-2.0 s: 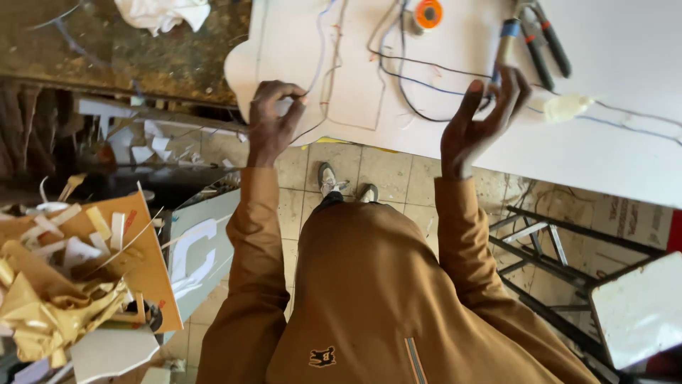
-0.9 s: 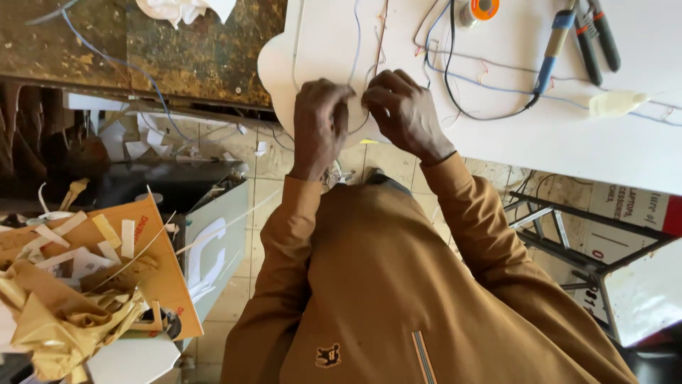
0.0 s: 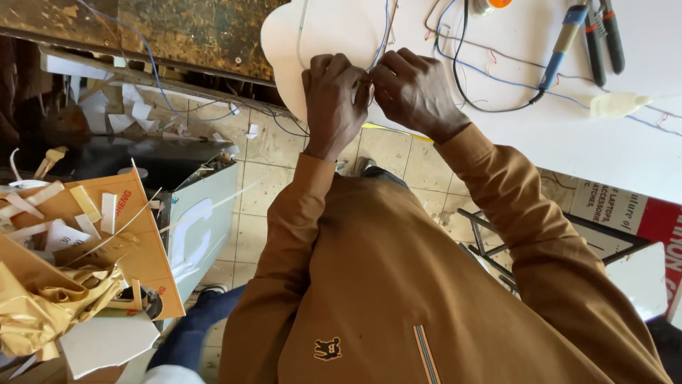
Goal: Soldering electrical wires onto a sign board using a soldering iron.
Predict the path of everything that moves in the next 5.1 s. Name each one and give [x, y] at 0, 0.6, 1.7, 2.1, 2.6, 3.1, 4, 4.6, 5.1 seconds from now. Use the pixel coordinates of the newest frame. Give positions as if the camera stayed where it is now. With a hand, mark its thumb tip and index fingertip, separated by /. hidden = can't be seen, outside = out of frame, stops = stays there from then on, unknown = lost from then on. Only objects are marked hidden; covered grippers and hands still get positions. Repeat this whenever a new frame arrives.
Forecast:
thin blue wire: [376, 59] [373, 62] [375, 61] [356, 64] [401, 30] [409, 24] [409, 24] [407, 30] [407, 30]
thin dark wire: [371, 98] [371, 98] [371, 98] [371, 98] [371, 79] [381, 84] stops
left hand: [366, 85]/[365, 87] [368, 85]/[363, 86] [357, 88]/[364, 87] [350, 93]/[357, 89] [358, 88]/[367, 83] [376, 86]/[375, 84] [377, 75]/[371, 66] [382, 79]/[374, 81] [374, 82]/[371, 83]
right hand: [382, 75]/[378, 81] [375, 76]/[371, 77] [411, 67]/[408, 75] [388, 83]/[381, 75] [385, 67]/[379, 72] [386, 69]/[387, 72] stops

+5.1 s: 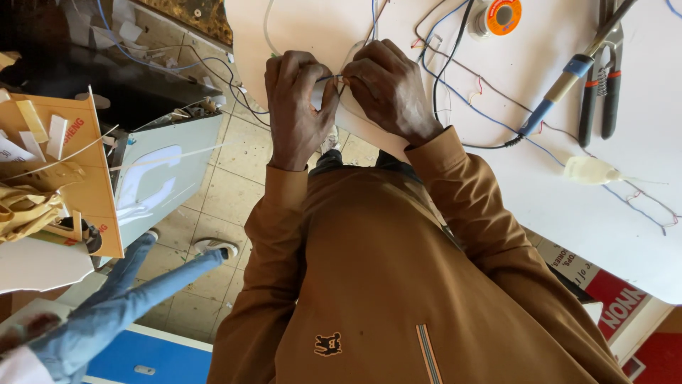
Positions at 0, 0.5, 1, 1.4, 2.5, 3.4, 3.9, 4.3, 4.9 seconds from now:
thin blue wire: [373, 32] [364, 38] [351, 38] [354, 32] [359, 35] [342, 63] [348, 54] [346, 48] [353, 34]
right hand: [345, 71]/[345, 73] [340, 71]/[336, 77] [335, 70]/[335, 73] [338, 66]/[339, 73] [341, 65]/[337, 73] [344, 54]/[350, 41] [339, 76]/[338, 78] [334, 80]/[330, 80] [334, 63]/[338, 74]

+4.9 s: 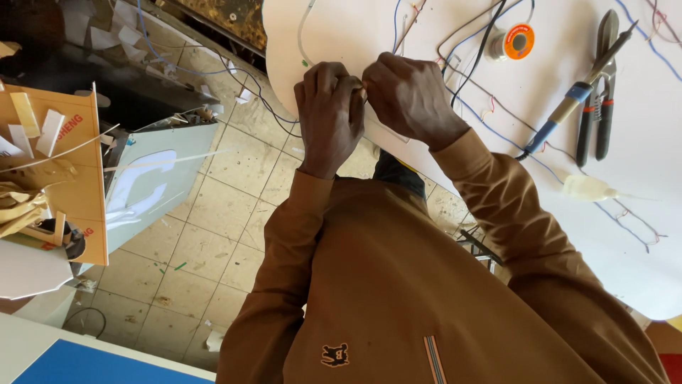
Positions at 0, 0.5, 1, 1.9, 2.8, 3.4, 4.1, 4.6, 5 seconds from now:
thin blue wire: [393, 48] [399, 54] [399, 49] [398, 36] [396, 42] [402, 45] [370, 85] stops
right hand: [371, 73]/[372, 84] [382, 82]/[370, 82] [375, 78]/[375, 86] [373, 75]/[365, 81] [379, 69]/[370, 80] [366, 75]/[366, 82] [376, 73]/[374, 69] [380, 78]/[370, 84] [377, 78]/[373, 95]

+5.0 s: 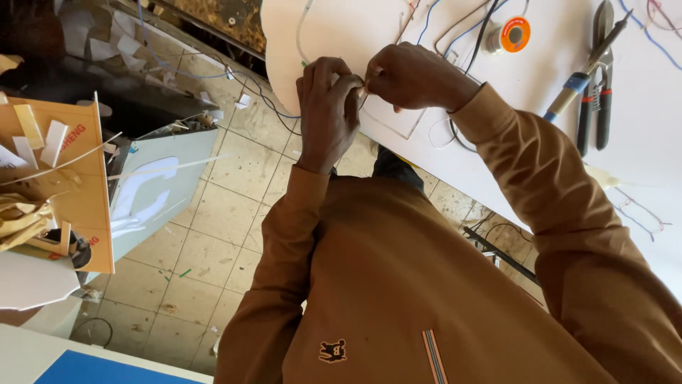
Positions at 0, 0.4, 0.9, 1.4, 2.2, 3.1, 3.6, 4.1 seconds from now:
blue-handled soldering iron: [574, 85] [574, 85] [574, 85] [574, 85] [574, 85] [582, 85] [611, 98] [587, 111]
thin dark wire: [363, 98] [367, 92] [369, 86] [367, 92] [373, 88] [371, 104] stops
short piece of silver solder wire: hidden hidden hidden hidden hidden [483, 144] [412, 146] hidden
left hand: [354, 86]/[359, 87] [357, 91]/[362, 82] [370, 83]/[360, 81] [360, 85]/[364, 82] [380, 77]/[374, 77] [476, 144]/[476, 145] [372, 136]/[369, 133] [350, 101]/[348, 105]
right hand: [373, 76]/[371, 93] [376, 71]/[376, 74] [380, 68]/[375, 72] [378, 65]/[378, 70] [383, 70]/[388, 76] [561, 121]/[594, 118] [602, 156]/[592, 135] [560, 174]/[566, 152]

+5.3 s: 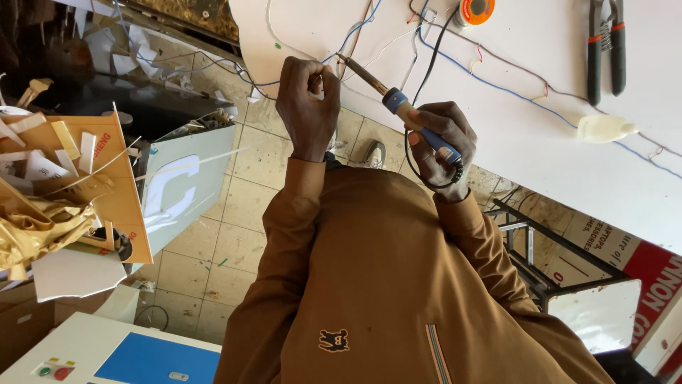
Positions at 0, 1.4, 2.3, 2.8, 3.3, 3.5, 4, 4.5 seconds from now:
blue-handled soldering iron: [399, 103] [398, 102] [401, 99] [410, 95] stops
left hand: [326, 71]/[326, 80] [327, 66]/[328, 72] [329, 61]/[331, 67] [326, 63]/[327, 62] [327, 63]/[331, 64] stops
right hand: [415, 133]/[411, 116] [412, 129]/[410, 112] [418, 128]/[415, 111] [428, 121]/[424, 104] [435, 115]/[429, 101] stops

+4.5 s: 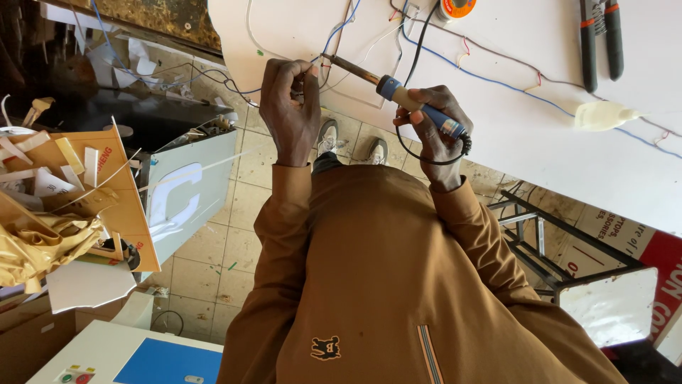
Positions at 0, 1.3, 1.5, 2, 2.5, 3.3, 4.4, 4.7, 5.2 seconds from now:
blue-handled soldering iron: [393, 90] [393, 92] [393, 91] [395, 92] [397, 91] [422, 84] [588, 20] [607, 27] [607, 27]
left hand: [310, 68]/[313, 72] [310, 68]/[313, 72] [311, 68]/[314, 71] [313, 62]/[314, 67] [313, 60]/[315, 63] [311, 61]/[313, 65] [422, 104]/[421, 101] [435, 107]/[430, 115] [514, 159]/[506, 157]
right hand: [416, 112]/[411, 98] [418, 116]/[412, 101] [418, 115]/[412, 100] [417, 113]/[412, 96] [420, 112]/[414, 96] [455, 111]/[448, 93] [545, 95]/[582, 39] [550, 114]/[566, 85] [506, 154]/[500, 139]

